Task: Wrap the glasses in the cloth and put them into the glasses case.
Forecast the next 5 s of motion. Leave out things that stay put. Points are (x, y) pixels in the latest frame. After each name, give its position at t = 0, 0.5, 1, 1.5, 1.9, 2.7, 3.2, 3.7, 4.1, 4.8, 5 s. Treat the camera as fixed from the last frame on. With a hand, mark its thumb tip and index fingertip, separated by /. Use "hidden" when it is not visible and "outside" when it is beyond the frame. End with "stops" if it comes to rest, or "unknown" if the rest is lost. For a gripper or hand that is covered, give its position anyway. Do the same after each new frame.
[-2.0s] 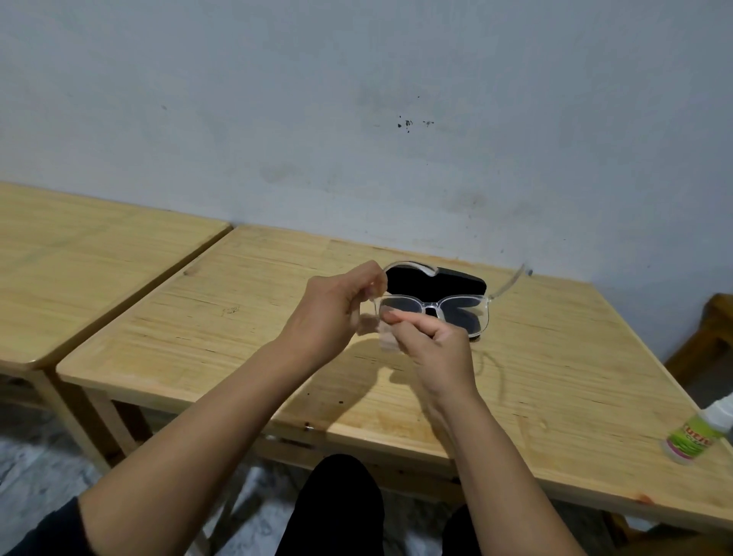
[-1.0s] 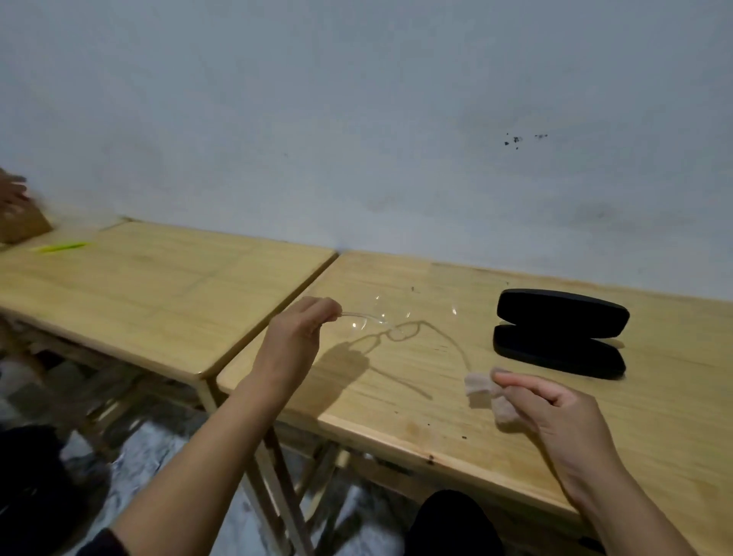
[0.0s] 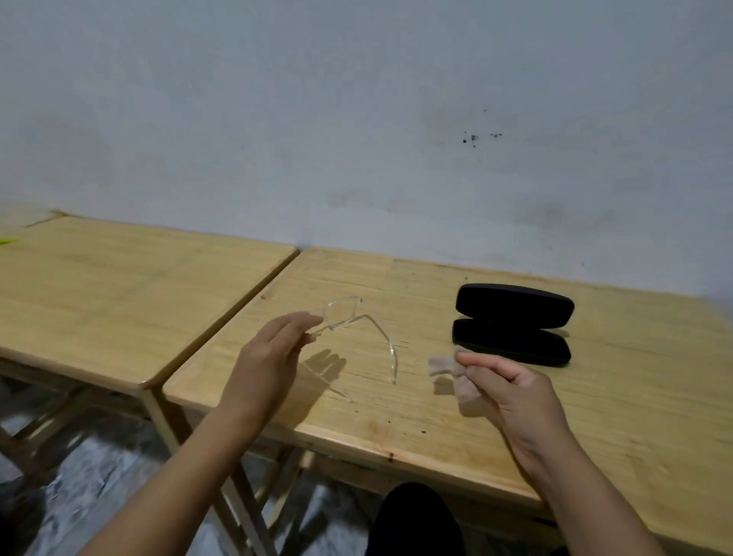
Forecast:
beige cleaning cloth: (455, 376) (520, 367) (523, 358) (548, 357) (550, 363) (574, 352) (566, 372) (574, 360) (570, 338) (552, 422) (551, 427)
left hand: (306, 342)/(319, 318) (523, 362)/(522, 345) (522, 344)/(519, 348) (552, 347)/(548, 334) (573, 328)/(569, 324) (529, 295)/(549, 292) (559, 312)/(533, 313) (513, 288)/(515, 293) (493, 264)/(512, 265) (481, 427)/(503, 436) (499, 397)/(515, 391)
right hand: (461, 370)/(454, 355) (521, 358)/(522, 341) (526, 377)/(532, 357) (567, 342)/(567, 338) (579, 329)/(565, 322) (637, 296)/(624, 294) (616, 313)/(601, 314) (646, 309)/(638, 308) (670, 292)/(663, 291) (628, 454)/(606, 448) (629, 407)/(608, 395)

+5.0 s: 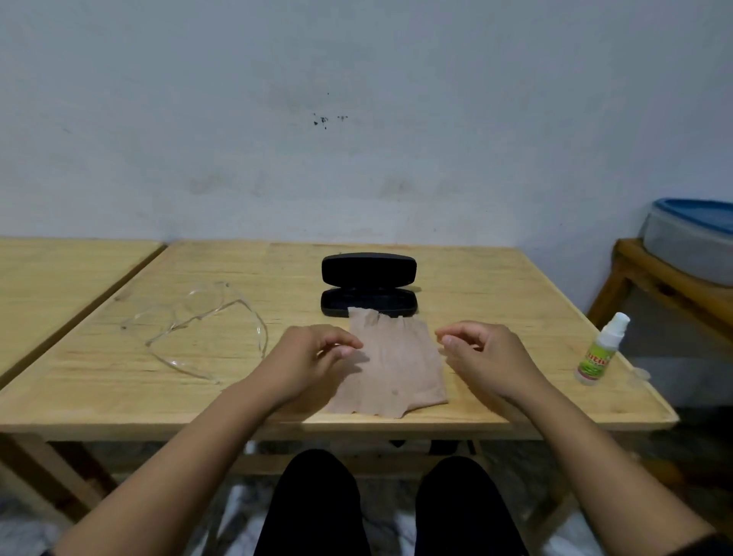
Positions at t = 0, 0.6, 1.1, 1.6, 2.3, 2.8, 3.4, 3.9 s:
clear-framed glasses: (182, 314) (182, 314) (182, 314) (182, 314) (182, 314) (182, 314) (244, 313) (384, 347)
beige cleaning cloth: (392, 363) (385, 363) (388, 365) (381, 367) (382, 375) stops
left hand: (350, 348)/(364, 340) (360, 347)/(355, 326) (367, 401)/(350, 366) (367, 393)/(341, 358) (278, 359)/(279, 330) (150, 363)/(165, 344) (182, 284)/(186, 268) (338, 304)/(345, 291)
right hand: (445, 334)/(433, 329) (413, 343)/(411, 318) (441, 419)/(437, 410) (403, 374)/(411, 344) (347, 330)/(341, 308) (258, 319)/(242, 307) (294, 264)/(283, 254) (448, 288)/(442, 275)

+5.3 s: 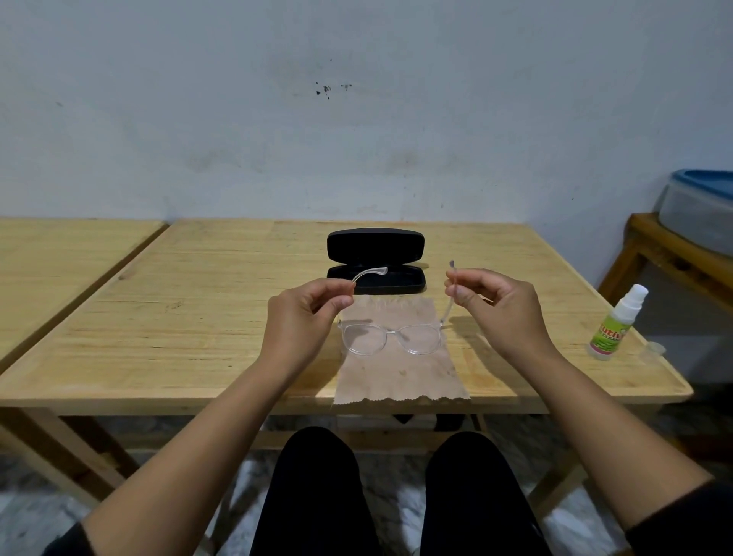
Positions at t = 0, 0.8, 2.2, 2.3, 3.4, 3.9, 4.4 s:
beige cleaning cloth: (397, 353) (397, 353) (391, 327) (393, 326) (394, 322) (395, 332) (395, 332)
left hand: (348, 296)/(353, 281) (350, 410)/(358, 386) (350, 317)/(333, 319) (332, 314)/(327, 314) (350, 287)/(354, 294) (344, 279)/(362, 295) (339, 323)/(330, 316)
right hand: (450, 287)/(448, 270) (455, 406)/(440, 374) (447, 318)/(446, 307) (460, 311)/(457, 301) (435, 295)/(433, 295) (438, 283)/(421, 299) (462, 320)/(458, 320)

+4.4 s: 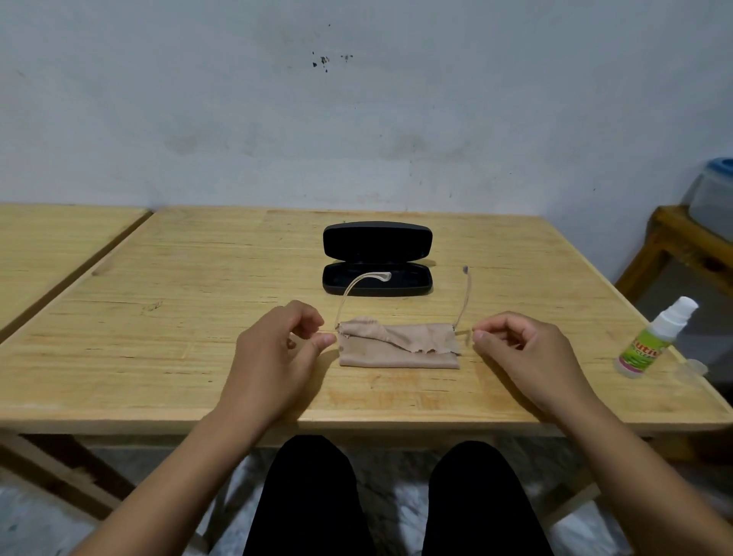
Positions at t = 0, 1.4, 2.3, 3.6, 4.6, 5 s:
clear-framed glasses: (399, 324) (399, 324) (399, 324) (394, 330) (378, 252) (376, 258)
beige cleaning cloth: (399, 345) (400, 349) (398, 351) (397, 353) (377, 268) (374, 266)
left hand: (334, 334)/(324, 326) (346, 349)/(347, 348) (331, 334)/(330, 320) (353, 320)/(361, 312) (336, 242)/(348, 237) (343, 249)/(353, 244)
right hand: (475, 332)/(470, 331) (458, 338)/(455, 335) (468, 326)/(465, 313) (427, 330)/(425, 313) (415, 249)/(408, 252) (410, 258)/(406, 257)

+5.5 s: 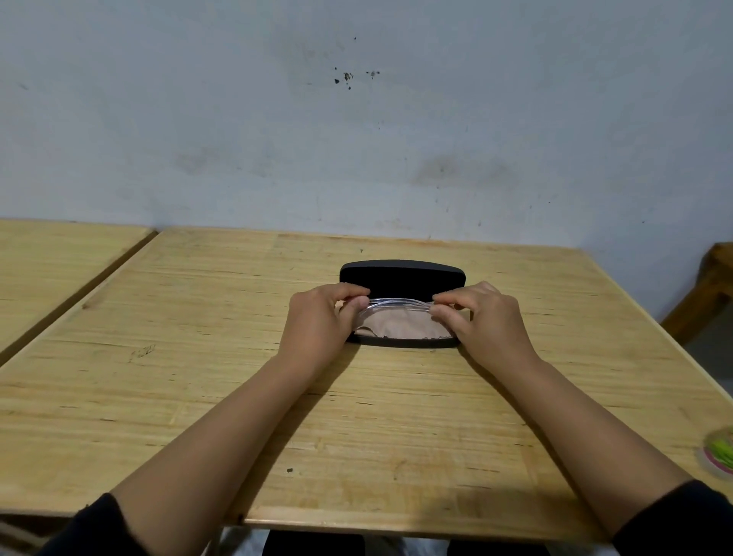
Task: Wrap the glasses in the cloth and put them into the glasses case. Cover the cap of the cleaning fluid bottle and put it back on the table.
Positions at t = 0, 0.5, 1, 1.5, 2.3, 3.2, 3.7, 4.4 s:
black glasses case: (402, 296) (402, 296) (402, 301) (401, 303) (401, 316) (400, 248) (388, 240) (389, 239)
left hand: (365, 295)/(367, 286) (359, 321)/(357, 320) (362, 341)/(340, 281) (361, 339)/(341, 273) (358, 335)/(346, 293) (363, 259)/(347, 228) (356, 245)/(343, 223) (361, 255)/(345, 241)
right hand: (434, 305)/(433, 296) (445, 316)/(445, 299) (470, 282)/(469, 270) (464, 281)/(460, 274) (465, 326)/(464, 308) (446, 262)/(454, 242) (425, 246)/(436, 232) (420, 262)/(434, 236)

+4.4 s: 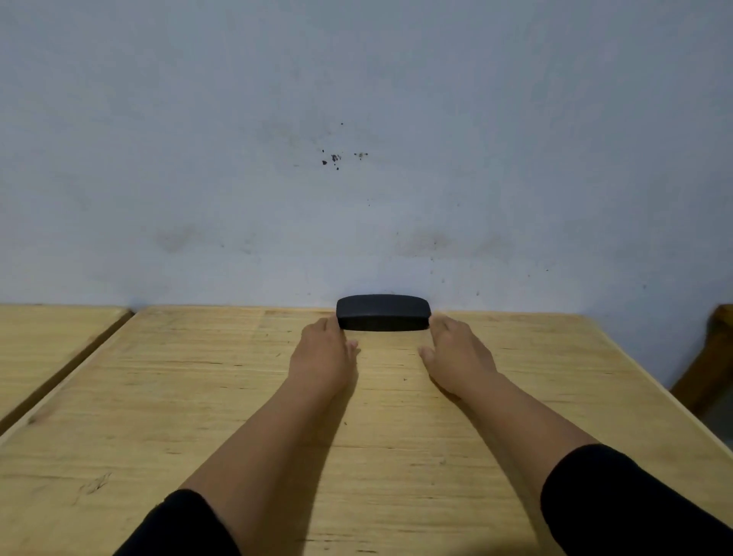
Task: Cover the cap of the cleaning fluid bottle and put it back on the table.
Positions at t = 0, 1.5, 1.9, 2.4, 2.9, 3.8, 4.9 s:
small spray bottle with green label: outside outside outside outside outside outside (507, 329)
small clear bottle cap: hidden hidden hidden hidden outside outside (523, 301)
left hand: (355, 336)/(337, 319) outside/(688, 502) outside/(678, 507) outside outside outside (414, 372)/(398, 349)
right hand: (419, 341)/(431, 310) outside outside outside outside outside (514, 330)/(521, 291)

